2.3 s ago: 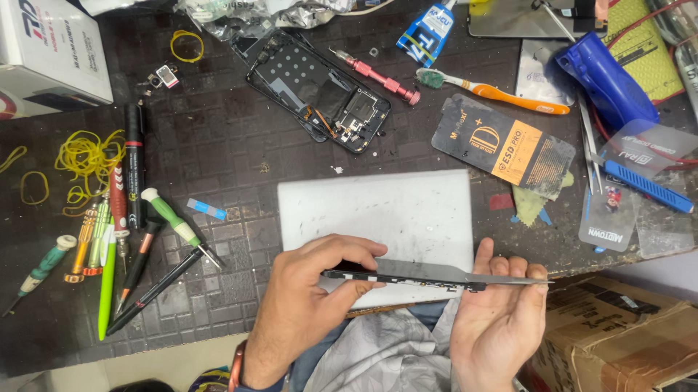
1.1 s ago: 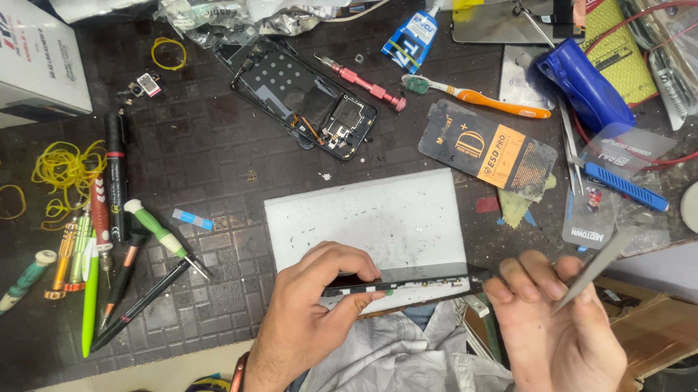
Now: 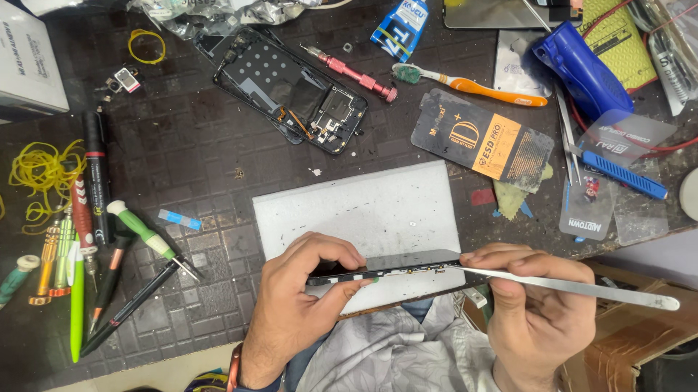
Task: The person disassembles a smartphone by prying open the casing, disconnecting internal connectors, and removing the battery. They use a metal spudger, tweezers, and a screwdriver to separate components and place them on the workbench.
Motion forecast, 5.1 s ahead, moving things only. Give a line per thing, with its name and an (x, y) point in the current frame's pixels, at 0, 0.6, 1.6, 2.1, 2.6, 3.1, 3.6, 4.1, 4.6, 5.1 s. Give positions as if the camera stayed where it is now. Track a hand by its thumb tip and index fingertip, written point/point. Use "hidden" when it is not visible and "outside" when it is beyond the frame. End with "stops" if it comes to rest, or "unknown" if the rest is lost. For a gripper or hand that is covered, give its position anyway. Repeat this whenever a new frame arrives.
long silver tweezers: (569, 286) (561, 284) (560, 282) (515, 318) (517, 318) (524, 331) (518, 327) (520, 321) (529, 321) (501, 322)
right hand: (499, 272)/(519, 267) (494, 273)/(516, 269) (523, 279)/(535, 266) (470, 296)/(513, 291) (487, 305)/(525, 295) (484, 304)/(529, 308) (479, 298)/(524, 304) (477, 292)/(524, 299) (477, 286)/(524, 300) (468, 299)/(506, 304)

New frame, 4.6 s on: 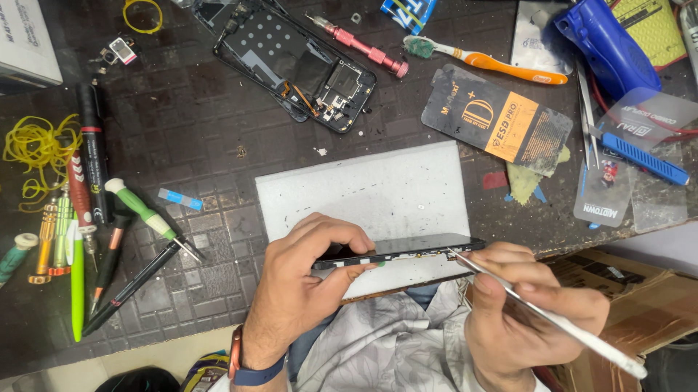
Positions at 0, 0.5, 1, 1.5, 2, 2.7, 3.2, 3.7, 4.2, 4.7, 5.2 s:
long silver tweezers: (543, 313) (512, 311) (528, 326) (505, 321) (485, 327) (529, 313) (525, 313) (509, 315) (509, 322) (514, 314) (520, 308)
right hand: (490, 275)/(539, 291) (478, 288)/(518, 294) (476, 276)/(531, 300) (462, 288)/(513, 303) (446, 284)/(497, 315) (487, 280)/(535, 294) (483, 278)/(530, 293) (470, 279)/(517, 296) (469, 276)/(515, 303) (473, 278)/(521, 298) (480, 278)/(525, 294)

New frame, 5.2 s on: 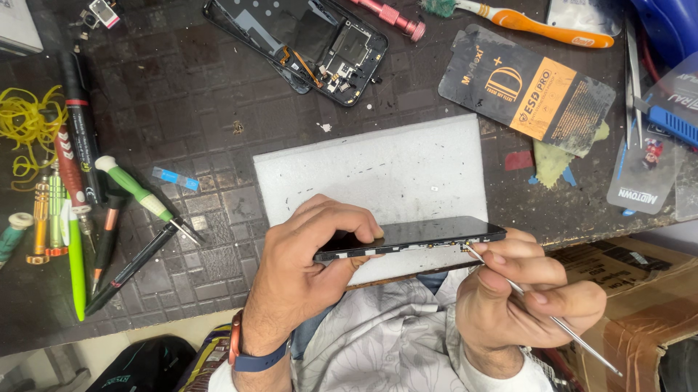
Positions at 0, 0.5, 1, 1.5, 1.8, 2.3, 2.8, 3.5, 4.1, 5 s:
long silver tweezers: (539, 308) (575, 313) (540, 322) (496, 308) (506, 310) (504, 302) (520, 303) (506, 299) (503, 290) (500, 290)
left hand: (361, 252)/(365, 236) (350, 254)/(363, 238) (352, 255)/(361, 240) (352, 255)/(361, 239) (353, 254)/(362, 238) (350, 255)/(363, 236) (348, 262)/(364, 238) (347, 258)/(364, 238) (349, 258)/(364, 238) (353, 254)/(364, 238)
right hand: (495, 273)/(545, 292) (542, 292)/(575, 287) (455, 255)/(512, 232) (449, 255)/(471, 235) (447, 256)/(471, 240) (446, 255)/(472, 237) (452, 261)/(471, 240) (449, 258)/(470, 237) (450, 253)/(468, 235) (448, 252)/(470, 237)

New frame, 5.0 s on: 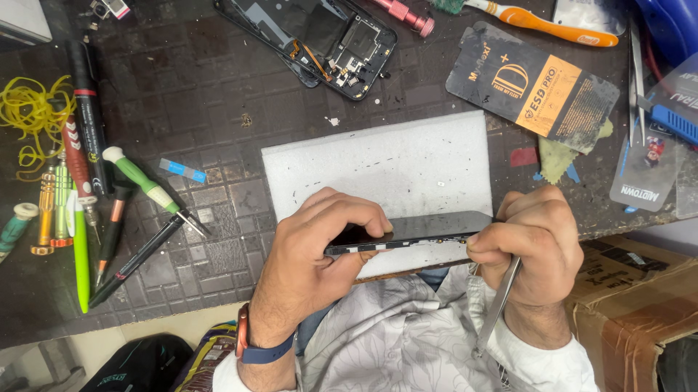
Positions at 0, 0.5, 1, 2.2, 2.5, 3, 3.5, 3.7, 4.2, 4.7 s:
long silver tweezers: (506, 283) (504, 282) (504, 281) (512, 295) (519, 306) (505, 300) (494, 298) (492, 298) (536, 303) (671, 267)
right hand: (455, 245)/(477, 231) (456, 239)/(478, 233) (454, 234)/(481, 232) (447, 257)/(467, 225) (472, 262)/(470, 231) (487, 240)/(465, 224) (469, 240)/(463, 225) (472, 245)/(460, 228) (490, 274)/(520, 245) (614, 247)/(619, 245)

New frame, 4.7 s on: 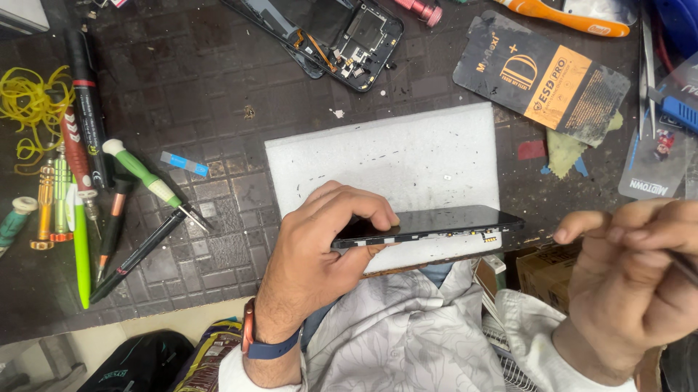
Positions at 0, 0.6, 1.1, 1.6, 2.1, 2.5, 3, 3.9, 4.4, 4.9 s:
black smartphone body with screen and battery: (429, 226) (429, 227) (429, 226) (427, 228) (426, 229) (425, 226) (381, 236) (393, 235) (425, 237) (429, 238)
long silver tweezers: (682, 264) (634, 230) (658, 197) (632, 267) (573, 274) (559, 297) (370, 268) (398, 269) (389, 253) (358, 248)
right hand: (624, 243)/(628, 240) (658, 221)/(653, 196) (669, 192)/(653, 182) (601, 274)/(609, 254) (469, 260)/(483, 235) (459, 270)/(466, 250) (469, 259)/(433, 246) (443, 262)/(425, 256) (442, 256)/(439, 254) (417, 244)/(424, 243)

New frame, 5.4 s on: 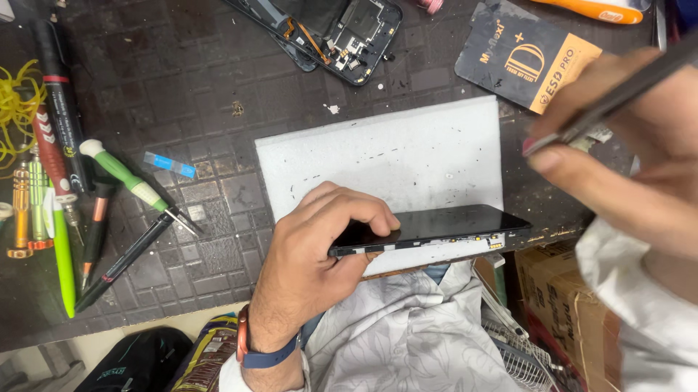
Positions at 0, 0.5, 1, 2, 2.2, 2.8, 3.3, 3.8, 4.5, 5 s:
black smartphone body with screen and battery: (431, 230) (431, 233) (392, 220) (513, 260) (496, 256) (432, 225) (441, 216) stops
long silver tweezers: (616, 96) (656, 256) (646, 283) (618, 362) (639, 349) (500, 238) (659, 226) (642, 194) (498, 226) (502, 233)
left hand: (362, 248)/(377, 227) (360, 253)/(375, 233) (373, 260)/(319, 288) (484, 382)/(502, 371) (425, 301)/(422, 294) (376, 241)/(359, 201) (378, 236)/(366, 209) (384, 236)/(369, 210) stops
right hand: (546, 163)/(555, 127) (667, 266)/(622, 265) (617, 277)/(607, 271) (483, 322)/(564, 323) (511, 294)/(588, 311) (452, 240)/(468, 214) (615, 228)/(649, 193) (631, 214)/(632, 188) (513, 233)/(511, 207) (479, 240)/(503, 223)

